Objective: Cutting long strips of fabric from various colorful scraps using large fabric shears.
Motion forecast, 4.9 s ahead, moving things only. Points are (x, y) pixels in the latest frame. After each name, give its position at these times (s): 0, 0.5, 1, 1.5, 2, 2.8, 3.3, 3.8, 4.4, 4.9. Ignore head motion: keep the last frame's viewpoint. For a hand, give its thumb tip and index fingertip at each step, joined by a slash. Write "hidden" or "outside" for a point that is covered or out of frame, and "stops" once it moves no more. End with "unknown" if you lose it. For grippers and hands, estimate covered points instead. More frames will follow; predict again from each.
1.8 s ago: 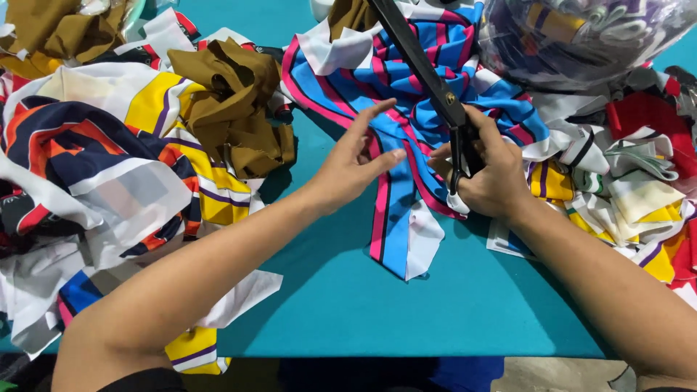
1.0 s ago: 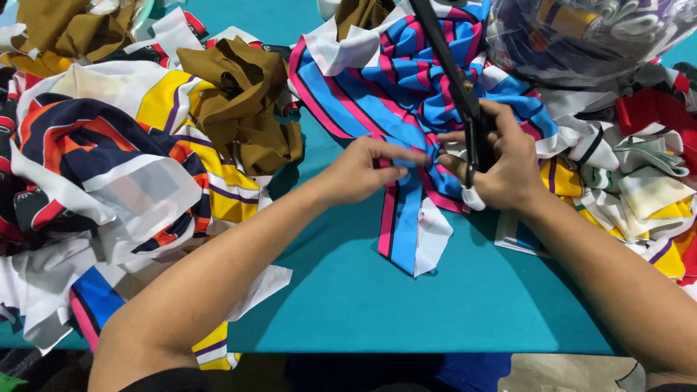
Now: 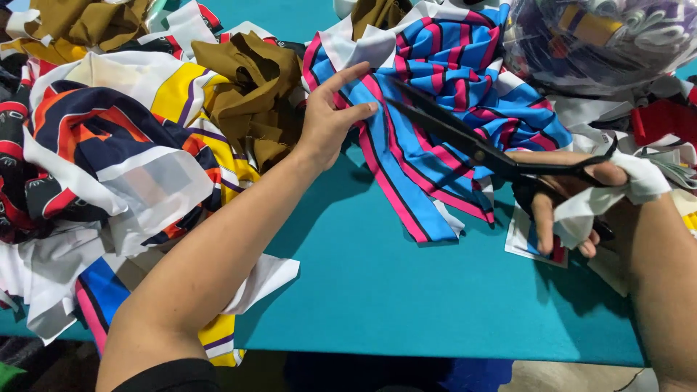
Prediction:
large black fabric shears: (479, 155) (469, 163) (432, 169) (428, 170) (425, 170) stops
left hand: (377, 105)/(368, 68) (379, 112)/(371, 67) (389, 120)/(370, 64) (393, 122)/(371, 65) (394, 124)/(370, 66) (387, 114)/(375, 66) (387, 126)/(373, 65) (392, 126)/(378, 66) stops
right hand: (673, 180)/(548, 147) (580, 181)/(489, 164) (499, 221)/(431, 169) (478, 228)/(426, 171) (457, 224)/(421, 180) (462, 222)/(422, 176) (450, 224)/(412, 194) (456, 223)/(420, 187) (446, 232)/(420, 189) (439, 235)/(420, 193)

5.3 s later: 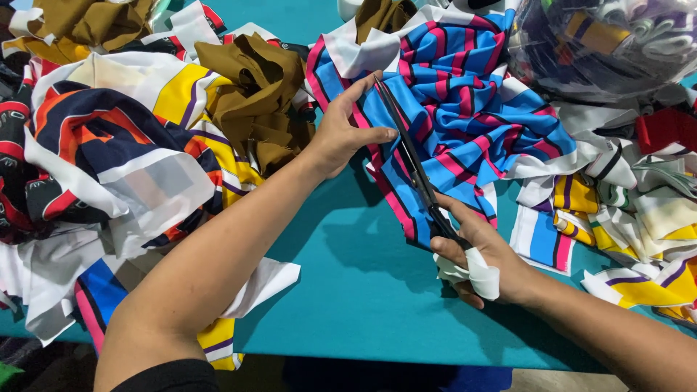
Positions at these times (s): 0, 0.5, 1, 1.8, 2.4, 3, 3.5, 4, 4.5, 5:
left hand: (394, 131)/(381, 74) (385, 112)/(375, 67) (395, 131)/(383, 71) (396, 132)/(386, 75) (394, 133)/(380, 71) (395, 136)/(379, 70) (388, 115)/(379, 67) (392, 126)/(379, 70) (397, 129)/(381, 69) (398, 132)/(382, 68)
right hand: (434, 244)/(418, 195) (435, 246)/(420, 196) (443, 245)/(425, 200) (438, 245)/(427, 201) (446, 242)/(428, 201) (446, 245)/(427, 202) (443, 243)/(429, 199) (447, 242)/(428, 202) (452, 244)/(431, 205) (441, 247)/(426, 201)

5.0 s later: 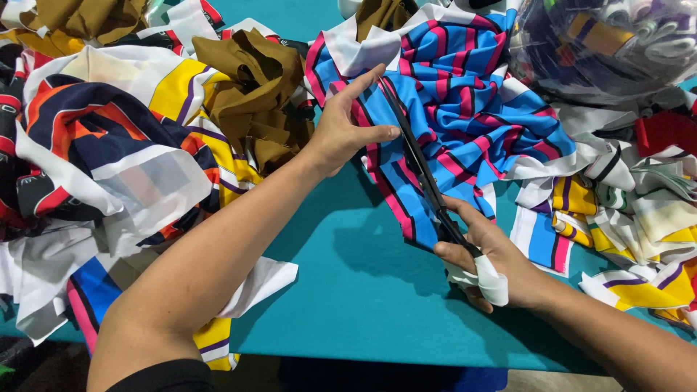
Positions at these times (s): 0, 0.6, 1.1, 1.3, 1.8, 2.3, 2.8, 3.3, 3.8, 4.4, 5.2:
large black fabric shears: (425, 177) (425, 177) (425, 178) (424, 178) (428, 178) (428, 178) (428, 179) (468, 180) (491, 114) (552, 93) (507, 108)
blue and pink striped fabric: (440, 117) (441, 116) (441, 116) (441, 116) (441, 115) (442, 115) (442, 117) (437, 115) (439, 113) (444, 118) (467, 132)
left hand: (399, 130)/(383, 66) (392, 120)/(382, 64) (395, 126)/(382, 65) (388, 110)/(381, 61) (395, 125)/(383, 61) (398, 132)/(383, 63) (402, 137)/(386, 66) (341, 68)/(369, 67) (377, 107)/(384, 74) (366, 149)/(388, 144) (464, 215)/(471, 172)
right hand: (442, 248)/(426, 201) (446, 246)/(431, 198) (438, 249)/(428, 202) (439, 248)/(430, 202) (446, 246)/(429, 203) (449, 246)/(433, 203) (441, 250)/(429, 204) (490, 261)/(491, 180) (481, 203)/(502, 124) (523, 156)/(563, 100) (504, 170)/(531, 108)

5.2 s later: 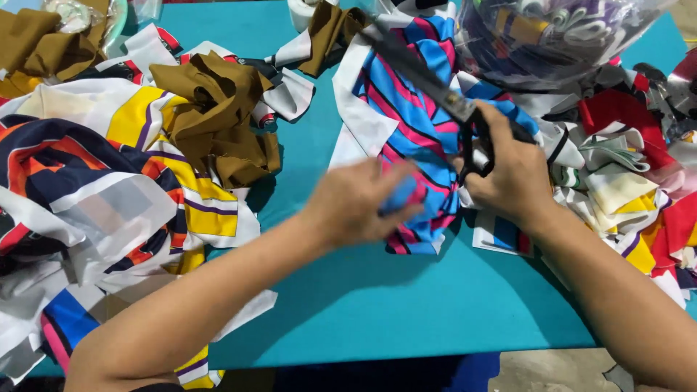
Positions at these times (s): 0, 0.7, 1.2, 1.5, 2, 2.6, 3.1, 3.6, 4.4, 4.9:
large black fabric shears: (455, 105) (491, 86) (482, 93) (461, 113) (433, 122) (490, 96) (496, 90) (420, 130) (458, 108) (444, 137)
blue and pink striped fabric: (414, 131) (414, 132) (397, 131) (396, 129) (387, 126) (404, 125) (409, 121) (409, 109) (407, 118) (405, 123)
left hand: (421, 209)/(422, 168) (338, 81)/(330, 80) (339, 152)/(340, 147) (317, 142)/(309, 130) (369, 207)/(359, 203) (387, 134)/(368, 74) (382, 109)/(339, 117) (361, 126)/(331, 76) (395, 153)/(378, 84) (367, 128)/(372, 94)
right hand: (461, 163)/(476, 102) (461, 146)/(511, 93) (452, 156)/(499, 102) (445, 183)/(476, 119) (456, 185)/(452, 120) (467, 162)/(500, 102) (470, 151)/(512, 93) (426, 196)/(438, 127) (446, 180)/(470, 111) (478, 217)/(436, 163)

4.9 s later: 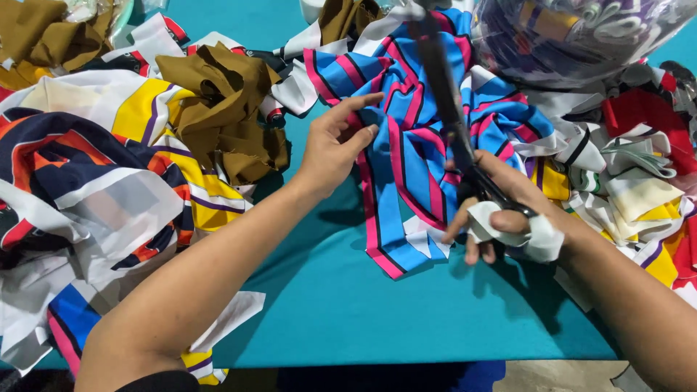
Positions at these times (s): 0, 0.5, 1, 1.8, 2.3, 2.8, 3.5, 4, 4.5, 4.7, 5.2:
large black fabric shears: (458, 139) (431, 166) (427, 178) (417, 182) (416, 181) (414, 185) (414, 185) (415, 185) (412, 185) (411, 185) (416, 183)
left hand: (376, 127)/(382, 92) (346, 126)/(384, 116) (344, 97)/(339, 61) (377, 125)/(352, 62) (390, 135)/(357, 65) (389, 135)/(358, 66) (388, 138)/(359, 65) (390, 141)/(360, 65) (382, 126)/(359, 64) (363, 107)/(355, 61) (384, 130)/(357, 57)
right hand: (494, 226)/(448, 165) (502, 249)/(427, 182) (508, 233)/(434, 185) (466, 250)/(418, 194) (449, 262)/(404, 210) (445, 263)/(406, 215) (430, 258)/(404, 215) (441, 265)/(408, 217) (428, 259)/(409, 207) (431, 257)/(408, 209) (437, 264)/(409, 214)

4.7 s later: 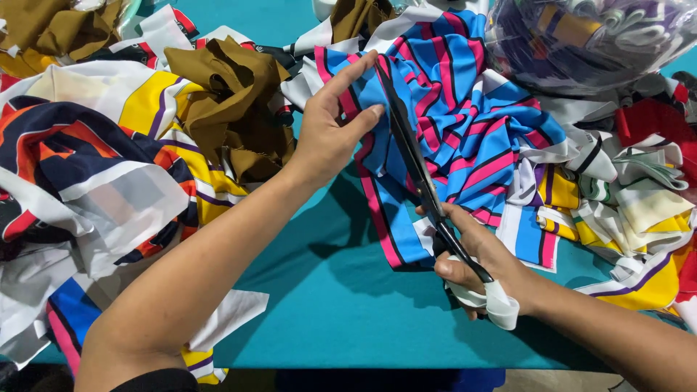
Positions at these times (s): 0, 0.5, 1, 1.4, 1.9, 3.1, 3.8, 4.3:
large black fabric shears: (423, 187) (429, 185) (426, 185) (429, 184) (429, 184) (446, 185) (453, 129) (461, 93)
blue and pink striped fabric: (435, 123) (436, 123) (434, 123) (436, 123) (435, 122) (423, 109) (426, 121) (412, 116)
left hand: (378, 106)/(371, 58) (398, 130)/(374, 55) (397, 133)/(377, 57) (393, 123)/(377, 55) (397, 133)/(376, 56) (374, 134)/(363, 67) (377, 129)/(390, 94) (383, 121)/(388, 89)
right hand: (443, 261)/(417, 211) (450, 269)/(420, 216) (435, 262)/(418, 208) (443, 263)/(423, 211) (437, 261)/(420, 210) (462, 263)/(457, 186) (451, 215)/(466, 127) (435, 155)/(471, 99)

